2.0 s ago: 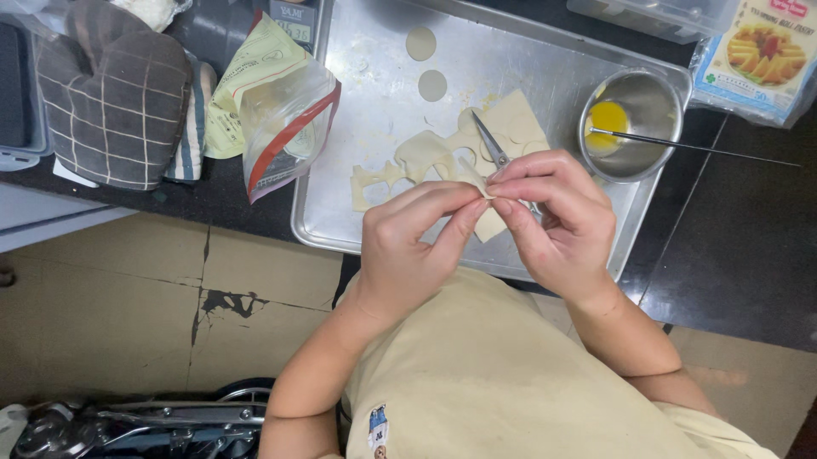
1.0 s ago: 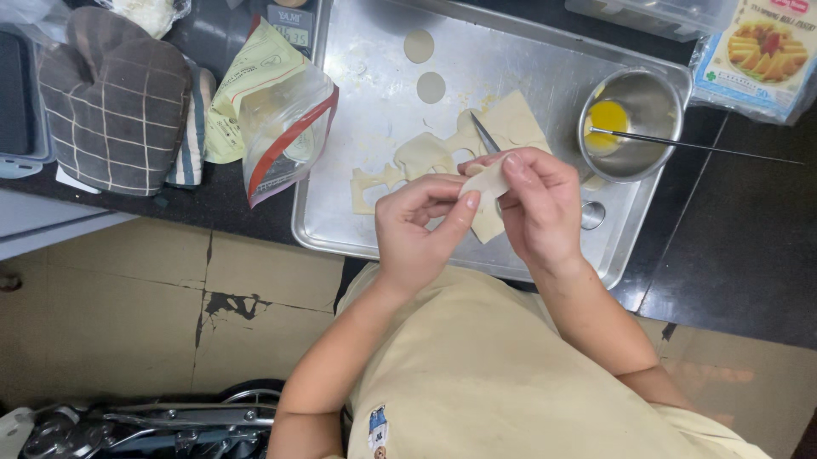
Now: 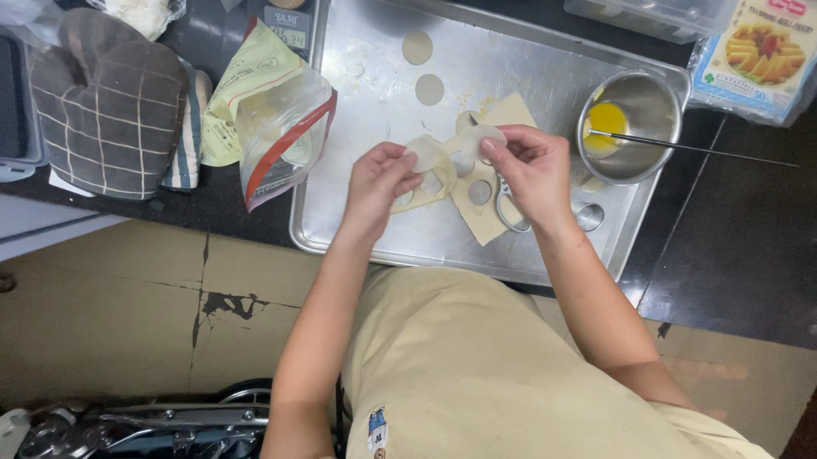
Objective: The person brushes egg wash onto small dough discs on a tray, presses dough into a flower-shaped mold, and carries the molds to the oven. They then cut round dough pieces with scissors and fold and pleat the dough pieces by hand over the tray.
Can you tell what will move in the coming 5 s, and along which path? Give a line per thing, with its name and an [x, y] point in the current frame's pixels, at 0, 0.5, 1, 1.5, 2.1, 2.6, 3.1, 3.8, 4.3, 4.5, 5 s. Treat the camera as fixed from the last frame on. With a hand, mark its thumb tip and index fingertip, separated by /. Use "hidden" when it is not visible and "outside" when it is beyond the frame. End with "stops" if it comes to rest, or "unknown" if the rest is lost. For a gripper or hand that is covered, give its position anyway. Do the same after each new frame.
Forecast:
zip bag with green label and red seal: [268, 117] [268, 117] [268, 117] [268, 117] [268, 117] [268, 117] [268, 117] [268, 117] [277, 100] [308, 104] [305, 106]
thin round dough disc: [423, 154] [402, 135] [404, 122] [404, 122] [404, 122] [404, 122] [408, 127] [414, 140] hidden hidden hidden
thin round dough disc: [484, 143] [503, 136] [478, 156] [443, 205] [446, 219] [417, 206] [429, 105] [418, 139] hidden hidden hidden
thin round dough disc: [429, 89] [429, 89] [429, 89] [429, 89] [429, 89] [429, 89] [429, 89] [412, 136] hidden hidden hidden
left hand: [410, 155]/[412, 152] [403, 137]/[403, 129] [459, 154]/[466, 141] [386, 120]/[479, 81] [372, 146]/[456, 95] [409, 209]/[395, 131] [410, 132]/[399, 108] [419, 139]/[410, 127] [255, 145]/[248, 137] [265, 135]/[257, 129] [285, 154]/[273, 143]
right hand: [484, 145]/[481, 136] [507, 135]/[502, 127] [489, 157]/[481, 142] [554, 259]/[566, 140] [483, 174]/[480, 162] [419, 213]/[412, 205] [428, 105]/[431, 91] [421, 136]/[419, 128] [317, 150]/[307, 140] [302, 104]/[298, 97] [266, 124]/[270, 105]

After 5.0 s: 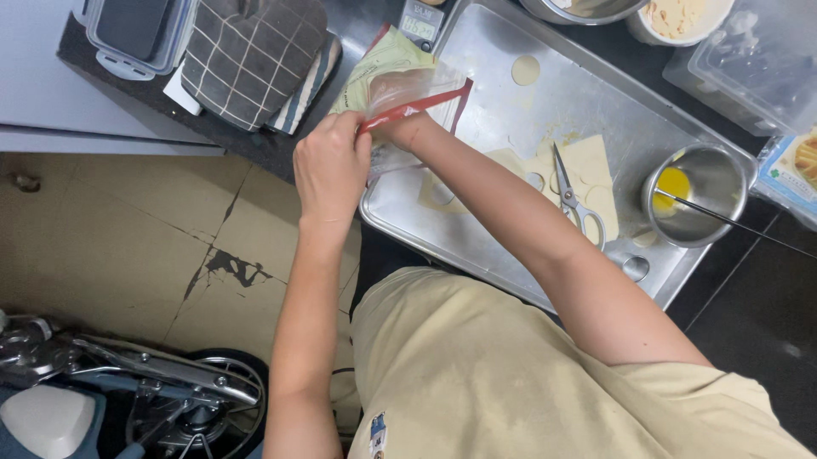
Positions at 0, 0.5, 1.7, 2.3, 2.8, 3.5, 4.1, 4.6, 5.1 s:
zip bag with green label and red seal: [401, 94] [390, 88] [373, 80] [384, 107] stops
thick stack of round dough wrappers: hidden hidden [375, 108] [447, 145] [516, 194] [536, 211] [551, 206] [562, 193] [570, 208]
left hand: [367, 131]/[360, 119] [374, 128]/[363, 129] [372, 122]/[357, 120] [442, 175]/[440, 151] [502, 220]/[502, 204] [526, 231]/[524, 214] [535, 216]/[540, 194] [541, 224]/[545, 207] [553, 240]/[554, 220]
right hand: [347, 103]/[356, 87] [404, 125]/[406, 111] [399, 128]/[382, 103] [459, 165]/[461, 138] [524, 218]/[533, 200] [550, 223]/[554, 208] [558, 214]/[577, 203] [559, 224]/[573, 213] [573, 242]/[580, 226]

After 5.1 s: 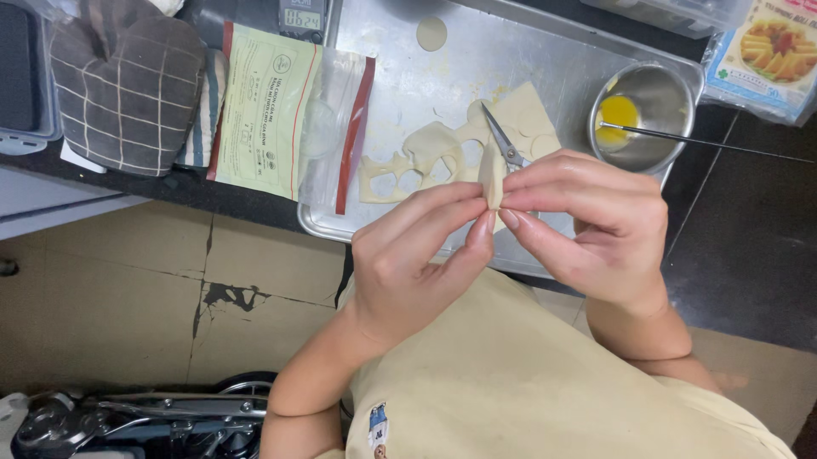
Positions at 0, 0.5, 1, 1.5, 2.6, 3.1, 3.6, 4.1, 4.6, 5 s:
thick stack of round dough wrappers: [494, 179] [494, 184] [495, 192] [497, 195] [499, 186] [492, 187] stops

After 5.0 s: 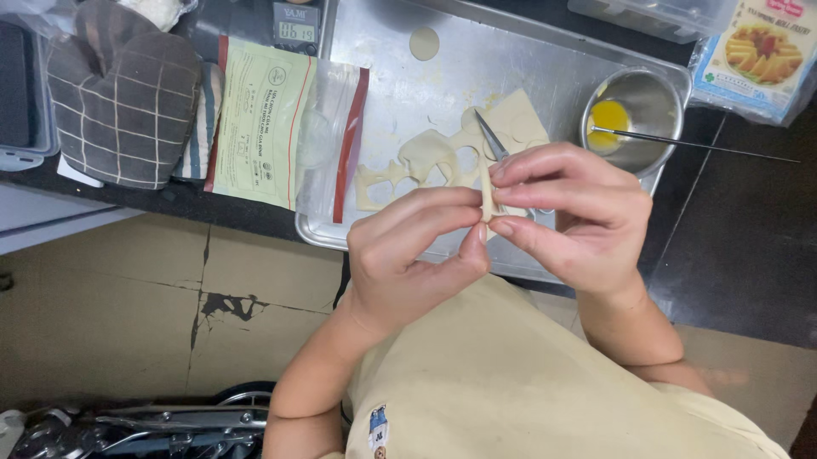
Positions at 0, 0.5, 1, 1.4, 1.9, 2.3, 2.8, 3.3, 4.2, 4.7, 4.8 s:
thick stack of round dough wrappers: [486, 194] [496, 211] [482, 200] [490, 204] [483, 206] [482, 194] [475, 195] [478, 199] [484, 209] stops
left hand: [478, 225]/[472, 208] [495, 236]/[487, 217] [478, 226]/[476, 225] [491, 241]/[482, 228] [489, 240]/[485, 228] [483, 224]/[477, 219] [483, 231]/[475, 220] [484, 236]/[476, 228] [491, 244]/[481, 238] stops
right hand: [496, 222]/[507, 194] [506, 224]/[520, 213] [500, 228]/[517, 218] [505, 227]/[515, 211] [513, 234]/[510, 217] [507, 223]/[505, 204] [504, 224]/[500, 208] [508, 231]/[503, 212] [510, 238]/[508, 219] stops

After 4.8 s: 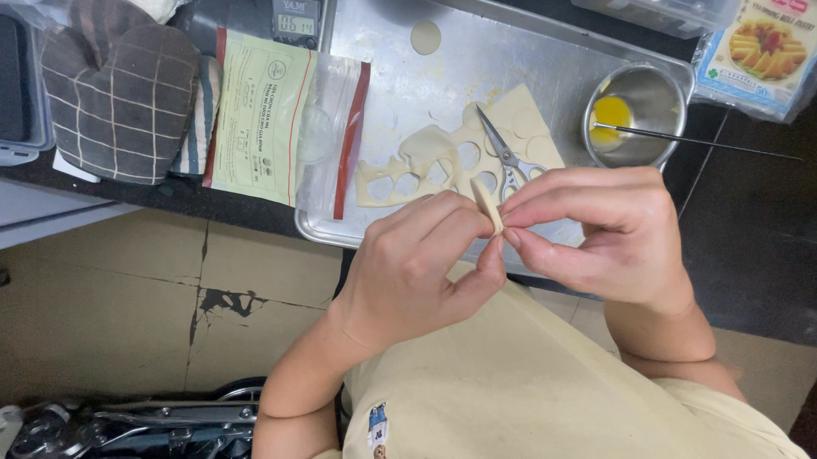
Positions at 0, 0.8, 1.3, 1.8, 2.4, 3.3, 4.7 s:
thick stack of round dough wrappers: [486, 205] [483, 204] [485, 186] [483, 183] [493, 174] [483, 168] [462, 167]
left hand: [494, 243]/[485, 232] [489, 238]/[480, 230] [485, 223]/[478, 210] [510, 228]/[482, 199] [500, 212]/[488, 189] [488, 200]/[483, 183] [467, 177]/[463, 152]
right hand: [511, 234]/[511, 217] [512, 233]/[506, 215] [503, 219]/[506, 199] [500, 224]/[504, 203] [509, 204]/[513, 195] [507, 185]/[512, 176] [488, 164]/[495, 156]

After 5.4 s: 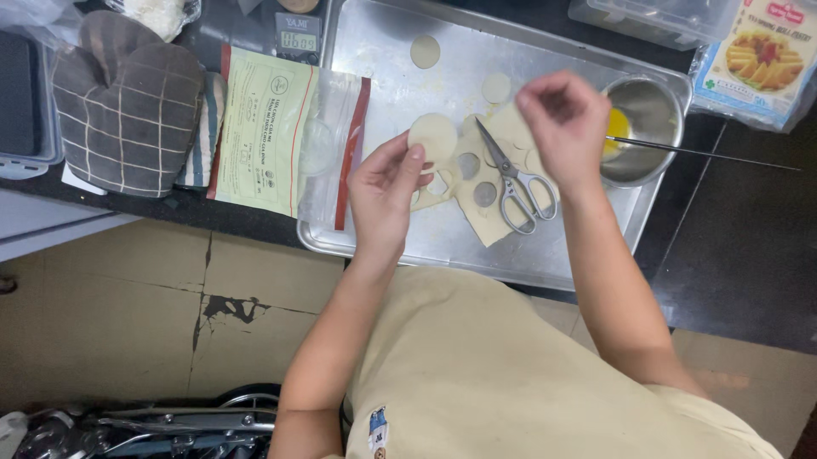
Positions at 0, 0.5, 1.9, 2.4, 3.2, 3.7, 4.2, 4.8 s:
thick stack of round dough wrappers: [433, 138] [476, 166] [471, 205] [439, 190] [466, 191] [388, 153] [384, 184] [388, 193]
thin pale dough wrapper: hidden hidden [517, 195] [543, 173] [495, 180] [479, 127] [415, 163] [426, 123]
left hand: [420, 150]/[423, 131] [470, 199]/[469, 182] [459, 213]/[454, 194] [438, 197]/[453, 182] [465, 212]/[481, 181] [406, 157]/[404, 132] [383, 187]/[381, 178] [389, 198]/[383, 189]
right hand: [517, 100]/[527, 92] [490, 195]/[494, 183] [536, 198]/[540, 191] [569, 183]/[568, 167] [490, 202]/[507, 179] [486, 150]/[486, 135] [419, 171]/[415, 159] [413, 71]/[421, 17]

